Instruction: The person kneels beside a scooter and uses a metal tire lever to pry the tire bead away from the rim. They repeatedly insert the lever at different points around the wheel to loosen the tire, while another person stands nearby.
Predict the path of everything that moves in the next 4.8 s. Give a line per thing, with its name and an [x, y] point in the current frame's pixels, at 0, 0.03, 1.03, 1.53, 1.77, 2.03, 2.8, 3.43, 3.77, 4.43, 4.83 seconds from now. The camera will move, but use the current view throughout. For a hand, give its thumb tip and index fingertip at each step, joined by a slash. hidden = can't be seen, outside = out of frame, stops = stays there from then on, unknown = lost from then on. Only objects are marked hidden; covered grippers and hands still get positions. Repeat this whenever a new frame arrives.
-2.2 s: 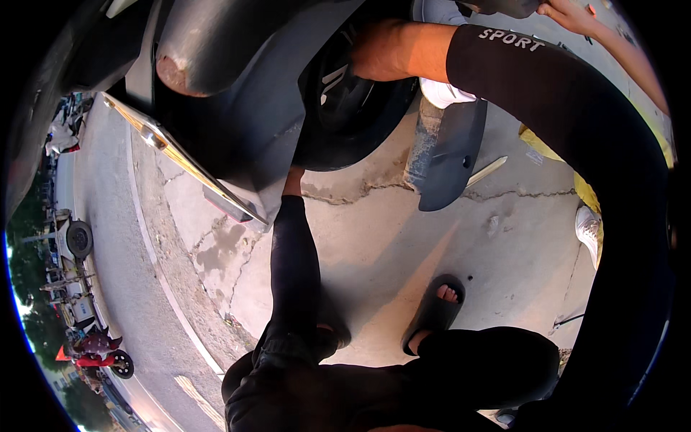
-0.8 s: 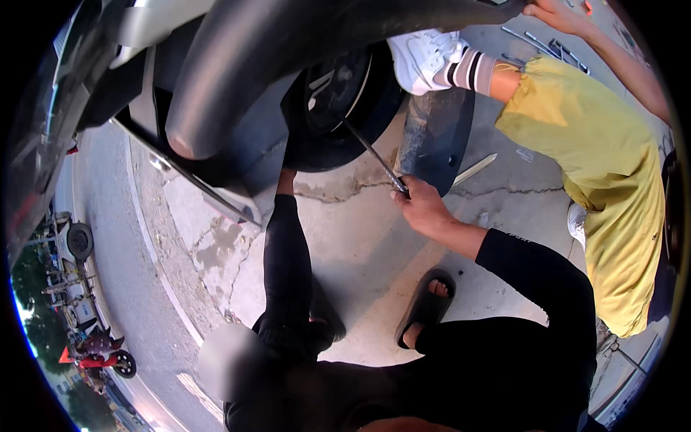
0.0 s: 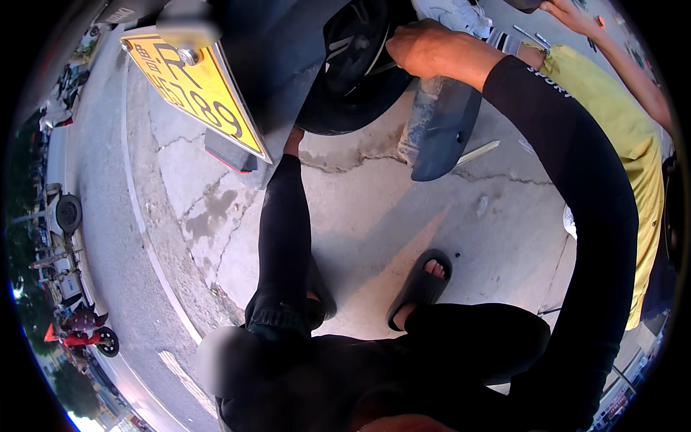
metal tire lever: hidden hidden [391, 110] [384, 112] [387, 119] [384, 119] [389, 97] [376, 130] [370, 135] [333, 137] [343, 140]
right hand: [402, 55]/[406, 54] [396, 53]/[400, 52] [406, 130]/[417, 139] [401, 141]/[410, 147] [399, 144]/[407, 152] [394, 150]/[404, 158] [410, 116]/[408, 113] [390, 161]/[398, 170] [380, 169]/[389, 175] [326, 170]/[328, 178] [340, 178]/[344, 185]

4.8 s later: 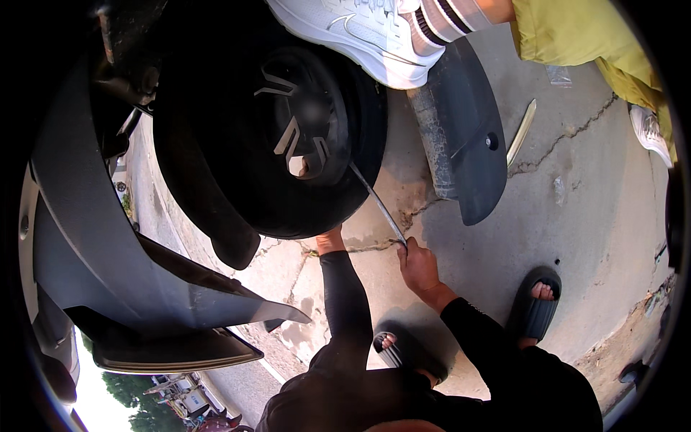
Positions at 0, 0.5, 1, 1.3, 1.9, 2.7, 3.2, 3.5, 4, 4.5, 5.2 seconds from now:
metal tire lever: [380, 205] [384, 207] [384, 203] [387, 206] [385, 223] [397, 215] [389, 226] [401, 210] [384, 172] [399, 187] [299, 169]
right hand: [398, 246]/[407, 250] [404, 244]/[415, 248] [410, 238]/[421, 241] [415, 244]/[426, 247] [416, 257]/[427, 259] [432, 246]/[444, 249] [428, 245]/[441, 249] [435, 238]/[450, 244] [426, 172]/[451, 164] [455, 201]/[465, 200] [332, 139]/[329, 122]

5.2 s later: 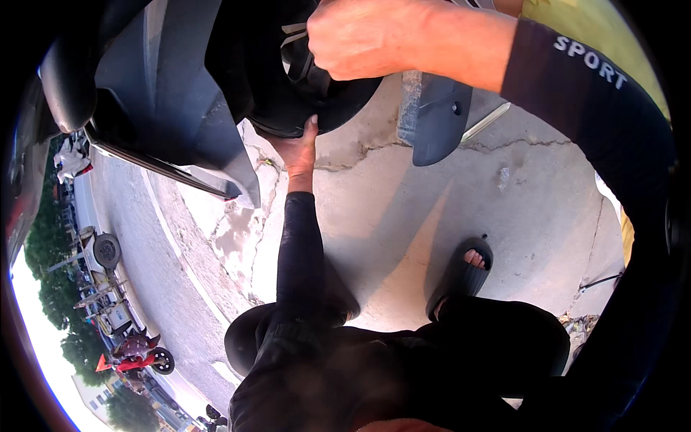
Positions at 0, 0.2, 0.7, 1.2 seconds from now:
metal tire lever: [308, 65] [416, 69] [371, 58] hidden
left hand: [317, 114]/[255, 114] [311, 114]/[249, 117] [284, 111]/[295, 92] [298, 111]/[308, 93]
right hand: [344, 52]/[346, 41] [473, 75]/[473, 77] [424, 52]/[406, 38] [350, 29]/[352, 27]

